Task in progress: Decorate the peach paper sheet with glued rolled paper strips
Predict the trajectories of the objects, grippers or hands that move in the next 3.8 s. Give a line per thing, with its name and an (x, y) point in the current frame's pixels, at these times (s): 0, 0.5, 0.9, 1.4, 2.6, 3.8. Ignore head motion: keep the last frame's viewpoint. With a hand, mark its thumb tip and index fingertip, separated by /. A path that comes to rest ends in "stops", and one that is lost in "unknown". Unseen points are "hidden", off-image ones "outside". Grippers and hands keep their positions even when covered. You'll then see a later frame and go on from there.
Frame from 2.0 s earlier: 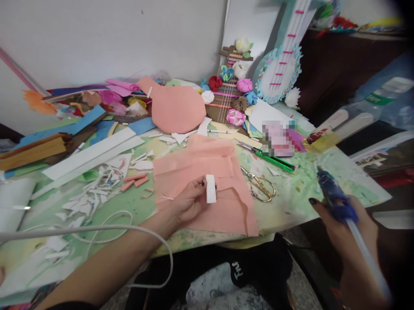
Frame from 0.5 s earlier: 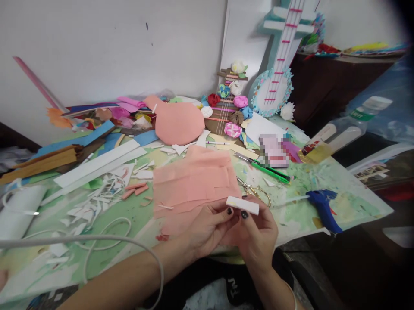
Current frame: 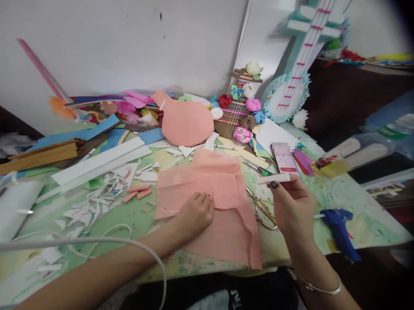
small white foam strip: (274, 179) (264, 157) (219, 164) (215, 177) (200, 190) (203, 193)
small peach paper piece: (208, 191) (209, 206) (204, 204) (198, 205) (192, 212) (192, 212)
large peach paper sheet: (207, 211) (207, 221) (207, 220) (205, 222) (209, 224) (209, 224)
left hand: (208, 210)/(211, 208) (223, 229)/(222, 230) (214, 213)/(219, 206) (221, 224)/(214, 198) (210, 240)/(200, 205) (204, 227)/(200, 209)
right hand: (272, 182)/(278, 178) (263, 163)/(268, 155) (221, 168)/(220, 162) (216, 180)/(212, 174) (207, 190)/(200, 189) (208, 190)/(201, 190)

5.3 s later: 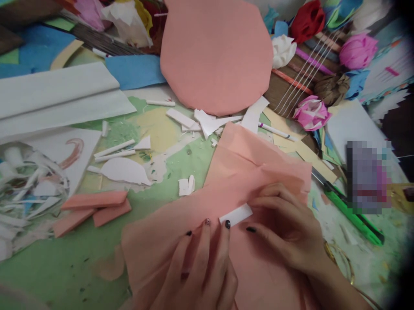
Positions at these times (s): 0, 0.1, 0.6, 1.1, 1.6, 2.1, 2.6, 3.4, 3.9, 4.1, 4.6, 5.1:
small white foam strip: (235, 216) (236, 216) (235, 215) (241, 221) (252, 240) (245, 206) (238, 222) (264, 251) (278, 272) (285, 282) hidden hidden
small peach paper piece: (207, 245) (207, 245) (207, 245) (207, 245) (207, 245) (207, 245) (230, 236) (239, 270) (246, 287) (252, 297) (257, 308) (260, 284)
left hand: (230, 281)/(223, 256) (230, 281)/(223, 256) (231, 286)/(223, 256) outside/(238, 230) (249, 271)/(250, 242) (237, 210)/(237, 201) (231, 227)/(239, 217) (269, 281)/(267, 255) outside/(270, 271) outside/(280, 262) (275, 309)/(281, 261) outside/(272, 248)
right hand: (251, 220)/(248, 207) (252, 217)/(247, 209) (254, 219)/(247, 221) (273, 216)/(262, 219) (322, 260)/(296, 258) unknown

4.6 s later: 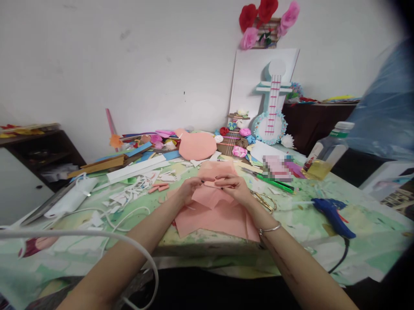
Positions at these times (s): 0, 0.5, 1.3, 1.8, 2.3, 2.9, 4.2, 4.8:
left hand: (208, 183)/(214, 180) (210, 180)/(212, 178) (210, 182)/(207, 188) (209, 186)/(209, 191) unknown
right hand: (219, 188)/(215, 185) (221, 179)/(221, 181) (217, 187)/(219, 191) (218, 186)/(215, 189) (216, 191)/(212, 188) (221, 189)/(213, 187) (216, 188)/(214, 182) (216, 188)/(217, 185)

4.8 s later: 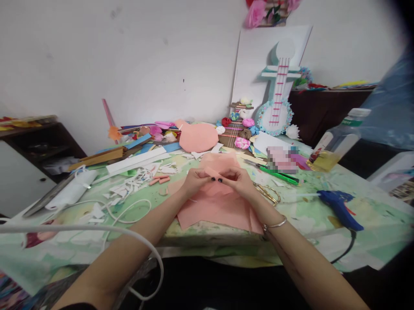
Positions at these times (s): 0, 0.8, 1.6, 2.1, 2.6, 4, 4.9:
small peach paper piece: (215, 179) (214, 180) (215, 181) (214, 172) (213, 196) (207, 192) (205, 189)
left hand: (218, 177)/(207, 184) (217, 175)/(217, 175) (216, 171)/(208, 181) (210, 166)/(210, 173) (219, 185)/(222, 187) (213, 186)/(217, 185) (212, 184)/(209, 181)
right hand: (218, 180)/(219, 177) (221, 177)/(223, 178) (222, 180)/(219, 177) (221, 181)/(218, 177) (218, 179)/(218, 177) (221, 176)/(225, 178) (217, 186)/(217, 186)

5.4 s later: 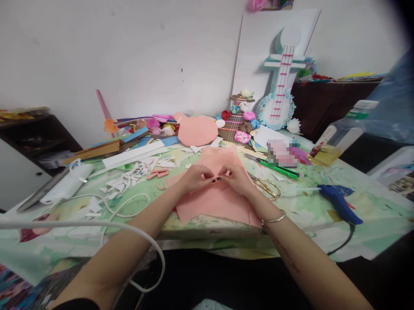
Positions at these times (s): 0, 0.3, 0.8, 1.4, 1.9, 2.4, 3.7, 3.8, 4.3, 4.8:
small peach paper piece: (213, 180) (214, 177) (215, 174) stops
left hand: (216, 180)/(214, 180) (217, 179)/(216, 179) (216, 176)/(215, 174) (216, 178)/(217, 173) (214, 177)/(214, 172) (216, 173)/(217, 167) (210, 172)/(213, 163) (209, 172)/(211, 163) (214, 176)/(216, 165) (216, 175)/(217, 167)
right hand: (219, 176)/(220, 177) (218, 176)/(218, 175) (220, 174)/(218, 167) (217, 176)/(218, 177) (219, 177)/(217, 172) (217, 175)/(218, 175) (222, 172)/(221, 165) (222, 172)/(222, 165) (220, 175)/(219, 167) (219, 175)/(219, 170)

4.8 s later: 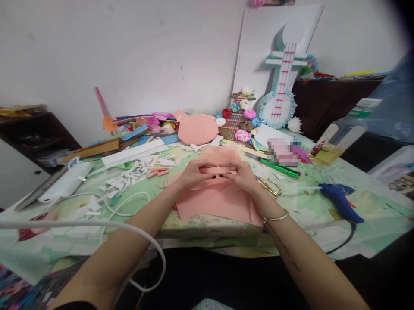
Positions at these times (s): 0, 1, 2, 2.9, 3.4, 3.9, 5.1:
small peach paper piece: (217, 171) (217, 170) (215, 180) (211, 180) (216, 182) stops
left hand: (217, 174)/(218, 166) (216, 170)/(215, 169) (217, 177)/(212, 180) (204, 178)/(205, 178) (218, 185)/(217, 179) (214, 179)/(214, 183) (211, 182)/(212, 182)
right hand: (220, 174)/(220, 168) (220, 173)/(217, 167) (222, 180)/(218, 181) (220, 182)/(217, 183) (220, 183)/(217, 184) (220, 180)/(215, 180) (217, 175)/(217, 174)

